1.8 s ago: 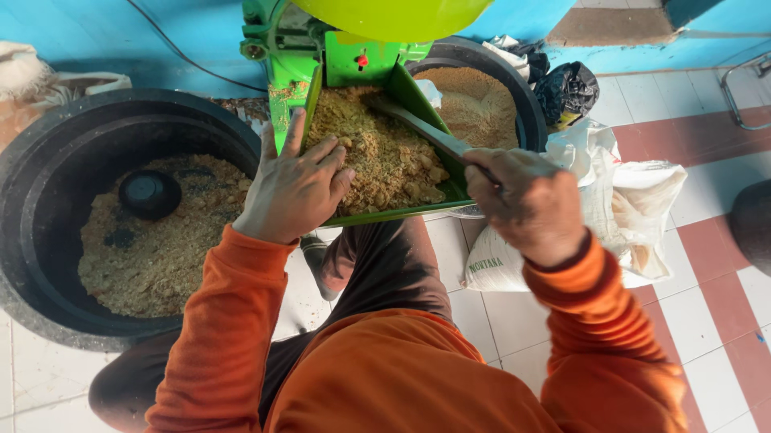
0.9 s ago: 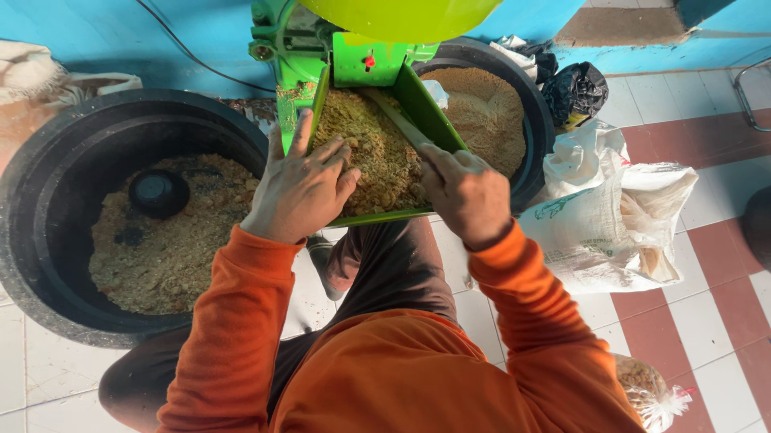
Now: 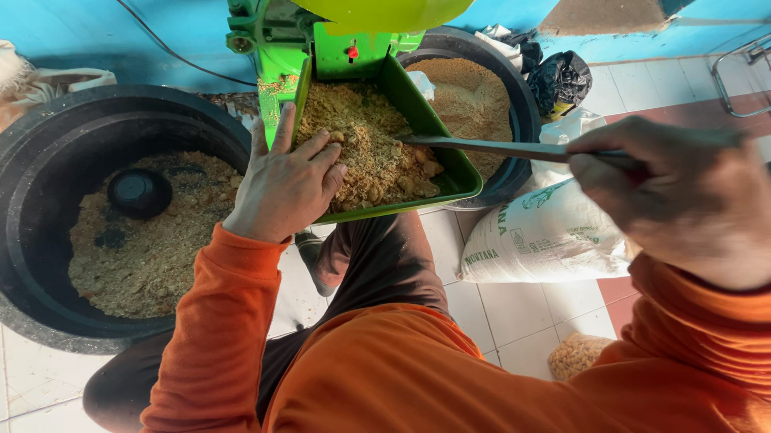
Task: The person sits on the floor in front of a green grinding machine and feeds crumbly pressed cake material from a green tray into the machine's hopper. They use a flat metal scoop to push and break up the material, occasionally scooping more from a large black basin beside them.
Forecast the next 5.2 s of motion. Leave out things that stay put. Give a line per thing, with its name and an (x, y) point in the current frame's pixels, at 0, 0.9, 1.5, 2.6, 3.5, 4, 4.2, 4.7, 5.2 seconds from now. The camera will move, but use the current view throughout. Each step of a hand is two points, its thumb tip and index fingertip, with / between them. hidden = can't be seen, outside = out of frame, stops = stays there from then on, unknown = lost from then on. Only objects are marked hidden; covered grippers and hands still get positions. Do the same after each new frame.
long flat metal scoop: (512, 149) (464, 141) (450, 135) (425, 116) (467, 112) (442, 122) (414, 120) (484, 122) (522, 132)
left hand: (342, 170)/(336, 146) (340, 171)/(333, 148) (340, 168)/(333, 147) (340, 170)/(332, 146) (341, 170)/(334, 145) (343, 168)/(334, 145) (342, 168)/(334, 144) (352, 169)/(345, 144) (391, 174)/(380, 149)
right hand: (569, 155)/(568, 144) (513, 175)/(519, 161) (492, 173)/(494, 162) (440, 152)/(449, 137) (503, 140)/(500, 125) (485, 152)/(482, 139) (451, 161)/(450, 145) (551, 155)/(547, 144) (575, 148)/(570, 137)

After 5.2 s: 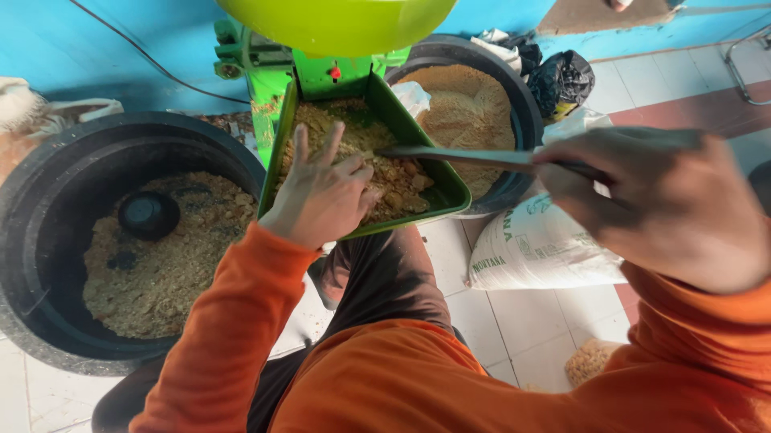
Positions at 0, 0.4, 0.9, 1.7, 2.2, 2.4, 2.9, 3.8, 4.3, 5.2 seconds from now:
long flat metal scoop: (484, 158) (413, 145) (401, 132) (376, 145) (464, 153) (517, 176) (417, 145) (367, 145) (475, 176) (371, 142)
left hand: (375, 194)/(364, 169) (335, 187)/(317, 171) (333, 185)/(309, 168) (333, 186)/(316, 165) (363, 203)/(370, 185) (392, 207)/(382, 190) (341, 182)/(326, 159) (344, 182)/(313, 160) (336, 186)/(324, 170) (330, 182)/(319, 172)
right hand: (536, 172)/(532, 160) (459, 185)/(458, 177) (449, 170)/(446, 158) (412, 181)/(407, 168) (544, 181)/(531, 167) (594, 183)/(573, 168) (469, 178)/(462, 166) (401, 178)/(399, 164) (550, 196)/(538, 182) (417, 180)/(413, 169)

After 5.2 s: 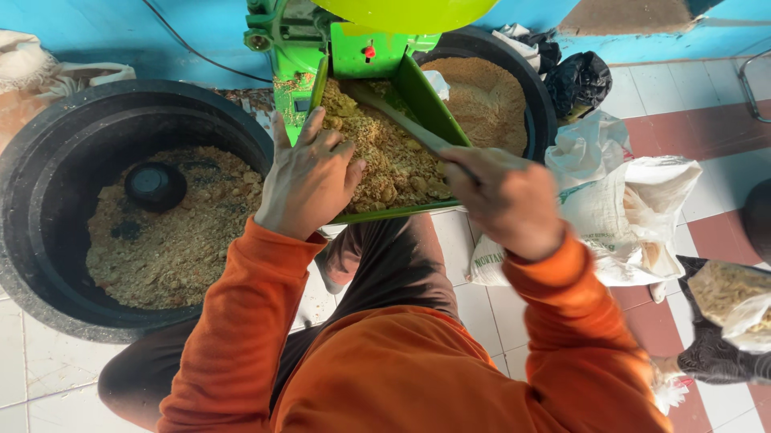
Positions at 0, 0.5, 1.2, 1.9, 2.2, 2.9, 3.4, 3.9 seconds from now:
long flat metal scoop: (412, 126) (540, 151) (472, 136) (435, 129) (424, 121) (467, 145) (440, 122) (462, 141)
left hand: (360, 164)/(347, 154) (403, 196)/(415, 188) (369, 172)/(359, 148) (362, 174)/(351, 154) (361, 173)/(355, 155) (352, 168)/(357, 159) (359, 85)/(362, 91) (359, 154)/(340, 133)
right hand: (455, 168)/(451, 156) (641, 165)/(629, 162) (525, 168)/(528, 161) (463, 160)/(473, 158) (445, 157)/(453, 152) (515, 180)/(519, 173) (466, 162)/(476, 154) (498, 183)/(506, 176)

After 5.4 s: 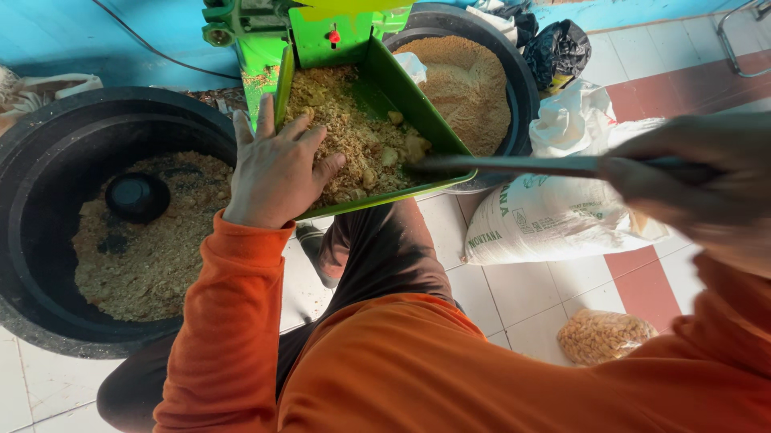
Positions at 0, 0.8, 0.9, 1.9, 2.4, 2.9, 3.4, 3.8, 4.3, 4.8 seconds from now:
long flat metal scoop: (542, 166) (423, 119) (410, 111) (396, 103) (538, 159) (432, 113) (417, 103) (412, 98) (390, 105) (428, 108)
left hand: (343, 160)/(321, 127) (339, 161)/(318, 132) (342, 158)/(320, 128) (333, 158)/(318, 137) (388, 177)/(388, 164) (350, 161)/(338, 131) (350, 158)/(334, 133) (347, 160)/(332, 136) (343, 156)/(332, 138) (343, 159)/(335, 133)
right hand: (615, 167)/(608, 164) (459, 142)/(467, 140) (452, 142)/(459, 137) (419, 138)/(427, 128) (615, 184)/(610, 170) (474, 144)/(479, 135) (450, 121)/(461, 121) (440, 112)/(452, 116) (421, 137)/(426, 131) (461, 149)/(472, 141)

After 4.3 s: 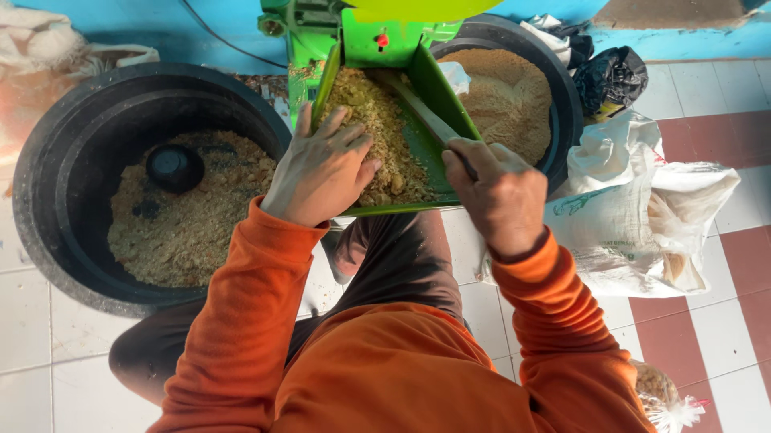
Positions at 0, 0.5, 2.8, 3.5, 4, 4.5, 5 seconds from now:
long flat metal scoop: (430, 119) (469, 128) (499, 145) (485, 102) (504, 117) (498, 128) (506, 119)
left hand: (375, 162)/(367, 143) (375, 165)/(371, 138) (352, 236)/(354, 249) (346, 163)/(332, 142) (325, 152)/(333, 153) (406, 45)/(407, 70) (426, 85)/(423, 88)
right hand: (456, 156)/(462, 150) (496, 173)/(509, 167) (544, 189)/(562, 187) (514, 143)/(526, 129) (533, 149)/(545, 134) (538, 169)/(545, 157) (555, 152)/(554, 141)

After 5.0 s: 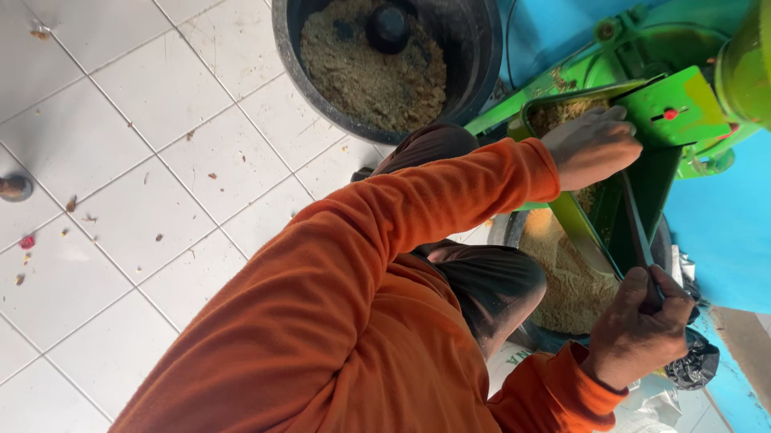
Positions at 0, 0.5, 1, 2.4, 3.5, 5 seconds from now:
long flat metal scoop: (637, 231) (644, 233) (637, 228) (654, 247) (640, 210) (643, 245)
left hand: (616, 160)/(613, 159) (609, 172)/(615, 164) (591, 169)/(617, 147) (593, 177)/(591, 162) (547, 148)/(534, 146) (596, 140)/(588, 141)
right hand: (639, 283)/(646, 278) (643, 282)/(649, 292) (654, 297)/(666, 309) (664, 290)/(673, 308) (634, 266)/(652, 277) (646, 297)/(657, 307)

